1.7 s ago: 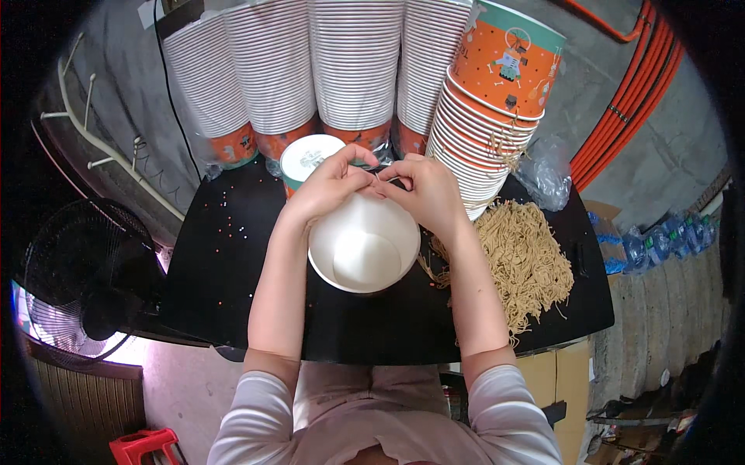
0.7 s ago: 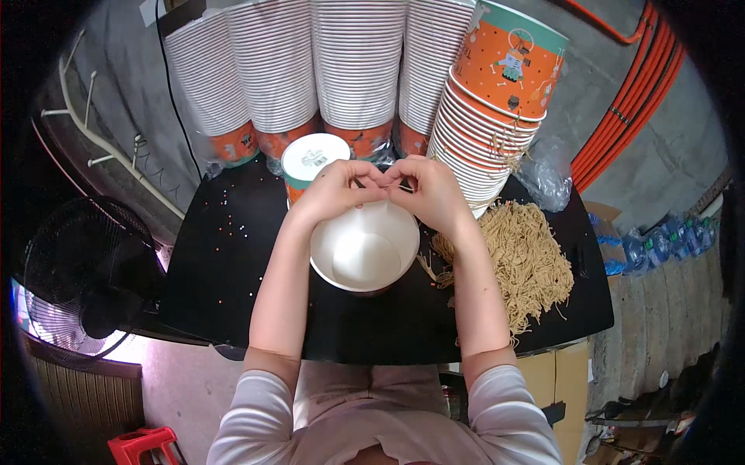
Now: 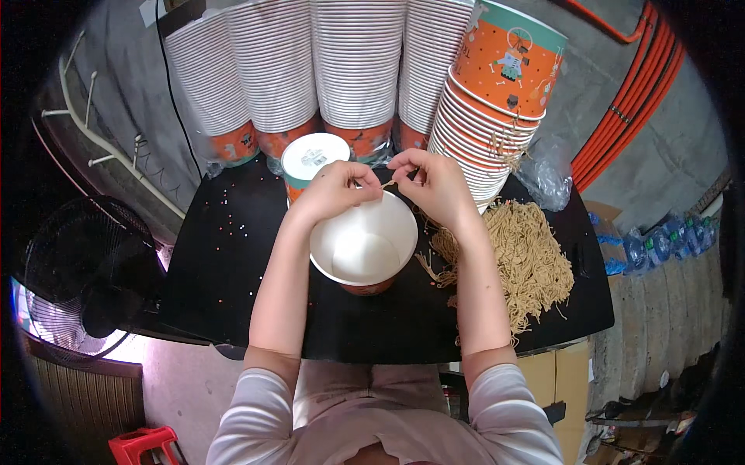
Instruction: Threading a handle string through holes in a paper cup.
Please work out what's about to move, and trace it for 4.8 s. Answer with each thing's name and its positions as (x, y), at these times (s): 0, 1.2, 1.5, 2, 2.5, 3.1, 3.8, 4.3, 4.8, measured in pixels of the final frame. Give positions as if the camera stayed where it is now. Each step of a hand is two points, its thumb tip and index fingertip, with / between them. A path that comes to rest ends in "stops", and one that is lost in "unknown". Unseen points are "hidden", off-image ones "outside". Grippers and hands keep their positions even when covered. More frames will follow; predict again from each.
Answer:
orange printed paper cup: (363, 242) (363, 241) (364, 241) (370, 240) (378, 240) (372, 252) (380, 242) (381, 251) (378, 249)
tan handle string: (389, 184) (386, 186) (389, 185) (387, 183) (391, 171) (412, 172) stops
left hand: (377, 195)/(376, 194) (376, 196)/(373, 195) (376, 199)/(374, 196) (378, 195)/(381, 186) (391, 188)/(391, 176) (390, 194)/(393, 188) (381, 190)/(384, 182) (392, 196)/(393, 190) (382, 195)/(381, 193)
right hand: (400, 176)/(396, 169) (399, 182)/(403, 179) (402, 180)/(407, 178) (397, 177)/(401, 174) (393, 171)/(395, 164) (426, 155)/(439, 146) (454, 135)/(467, 132) (448, 138)/(461, 136) (440, 146)/(455, 143)

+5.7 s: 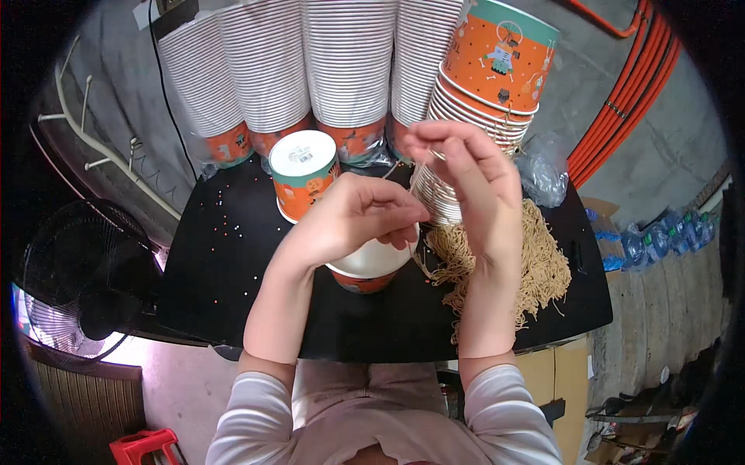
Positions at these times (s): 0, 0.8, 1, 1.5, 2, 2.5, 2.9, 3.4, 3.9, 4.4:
orange printed paper cup: (369, 256) (369, 256) (369, 256) (369, 256) (377, 241) (366, 222) (362, 222) (360, 224) (361, 221) (363, 238)
tan handle string: (414, 186) (373, 195) (381, 234) (410, 217) (406, 177) (410, 184) (405, 180) (394, 177) (386, 155) (379, 158)
left hand: (414, 211)/(422, 216) (370, 165)/(366, 186) (366, 168)/(358, 193) (373, 217)/(369, 206) (371, 238)/(380, 220) (375, 182)/(384, 162) (374, 179)/(386, 163) (375, 178)/(388, 168) (365, 183)/(377, 171) (365, 173)/(374, 183)
right hand: (450, 137)/(423, 124) (365, 186)/(359, 158) (380, 187)/(377, 173) (402, 173)/(404, 159) (410, 181)/(413, 170) (403, 188)/(406, 173) (402, 185)/(404, 172) (399, 185)/(403, 176) (392, 187)/(390, 175) (393, 183)/(394, 165)

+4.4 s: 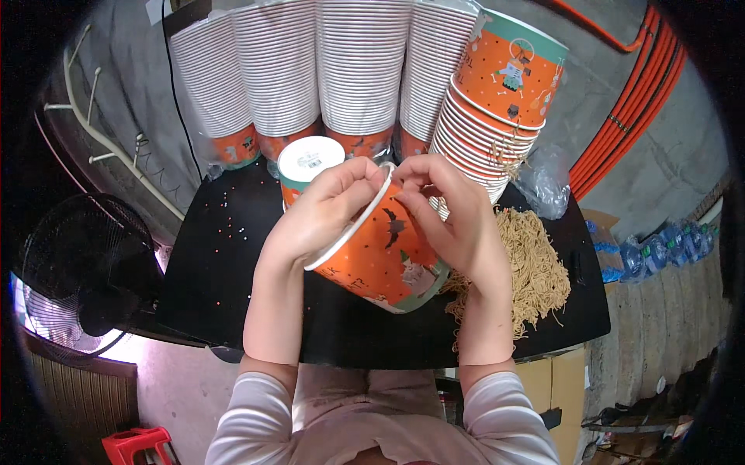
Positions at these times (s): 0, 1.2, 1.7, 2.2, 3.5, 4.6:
orange printed paper cup: (378, 246) (383, 258) (382, 266) (374, 269) (375, 284) (405, 250)
tan handle string: (390, 167) (387, 181) (402, 198) (399, 208) (395, 201) (394, 196)
left hand: (375, 182)/(384, 192) (385, 214)/(383, 190) (388, 219)/(398, 203) (392, 219)/(396, 213) (384, 205)/(390, 204) (392, 204)/(394, 205)
right hand: (403, 193)/(405, 176) (385, 191)/(390, 193) (408, 197)/(414, 188) (399, 213)/(406, 200) (400, 213)/(397, 198) (408, 186)/(407, 183)

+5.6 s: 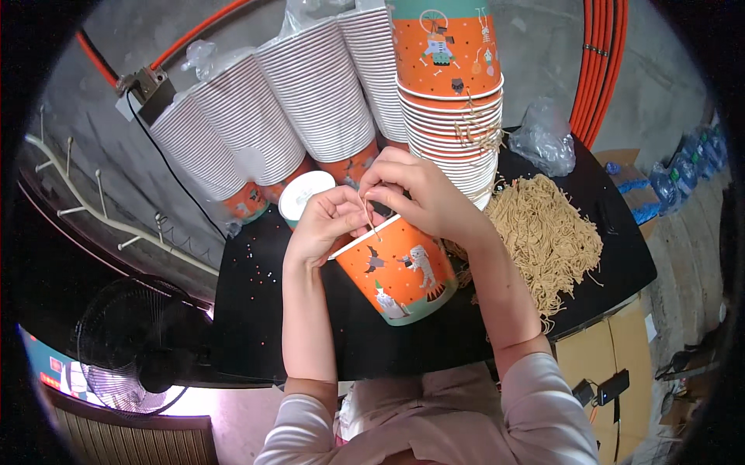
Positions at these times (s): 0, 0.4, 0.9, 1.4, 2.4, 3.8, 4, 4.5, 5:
orange printed paper cup: (396, 267) (394, 266) (395, 265) (394, 264) (387, 257) stops
tan handle string: (369, 215) (359, 214) (350, 207) (357, 210) (369, 210) (362, 211) stops
left hand: (366, 214)/(370, 205) (367, 215)/(365, 207) (350, 206)/(340, 195) (350, 208)/(340, 194) (361, 205)/(363, 200) (354, 198)/(362, 201) stops
right hand: (374, 195)/(371, 191) (370, 200)/(358, 193) (366, 196)/(355, 186) (362, 198)/(355, 190) (375, 203)/(381, 194) (367, 207)/(367, 199) stops

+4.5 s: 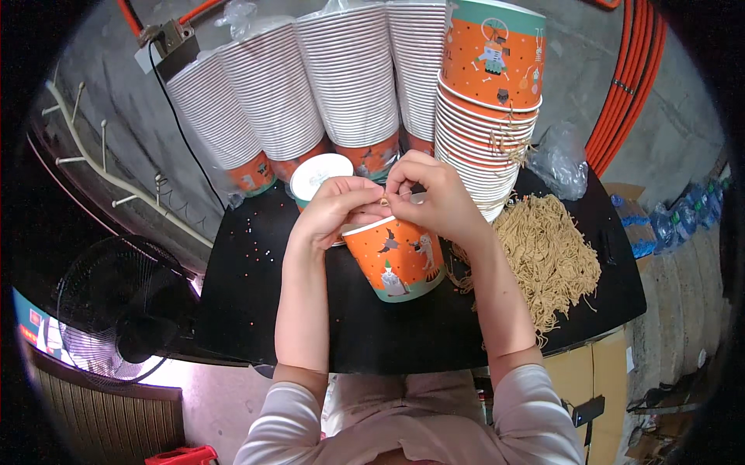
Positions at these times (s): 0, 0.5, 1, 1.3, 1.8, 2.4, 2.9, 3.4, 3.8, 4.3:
right hand: (393, 200)/(397, 192) (394, 202)/(395, 193) (395, 200)/(393, 195) (396, 201)/(395, 193) (391, 204)/(393, 193) (391, 205)/(389, 195) (392, 201)/(393, 195) (390, 200)/(391, 191) (388, 197)/(380, 189) (389, 201)/(386, 194)

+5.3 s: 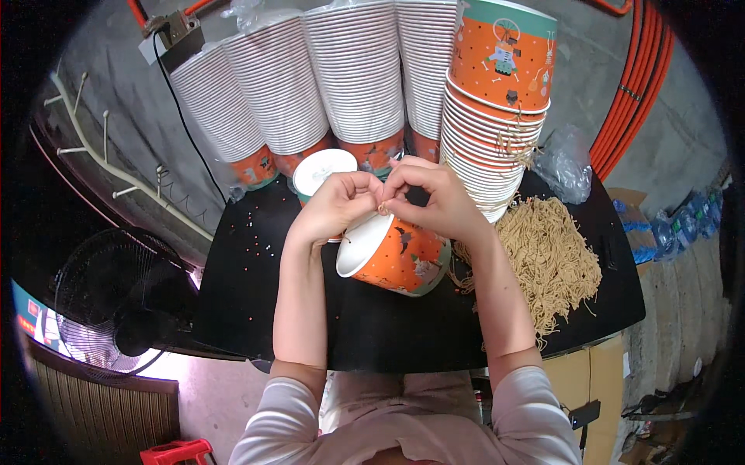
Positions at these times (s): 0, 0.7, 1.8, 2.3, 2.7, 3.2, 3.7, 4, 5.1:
orange printed paper cup: (393, 250) (396, 249) (389, 248) (381, 247) (396, 257) (404, 260) (392, 257) (398, 258) (430, 265)
tan handle string: (382, 207) (385, 196) (393, 195) (389, 192) (384, 199) (392, 193) (397, 193) (400, 194) (418, 213)
left hand: (373, 204)/(383, 203) (375, 185)/(378, 192) (379, 181)/(381, 189) (373, 176)/(374, 177) (382, 179)/(383, 180) (396, 214)/(395, 203) (393, 205)/(388, 197) (393, 212)/(383, 207) (412, 227)/(415, 225)
right hand: (389, 207)/(391, 197) (399, 201)/(397, 190) (394, 205)/(394, 191) (388, 206)/(389, 195) (389, 205)/(389, 197) (399, 200)/(398, 191) (407, 194)/(407, 187) (411, 185)/(411, 180) (409, 196)/(403, 178)

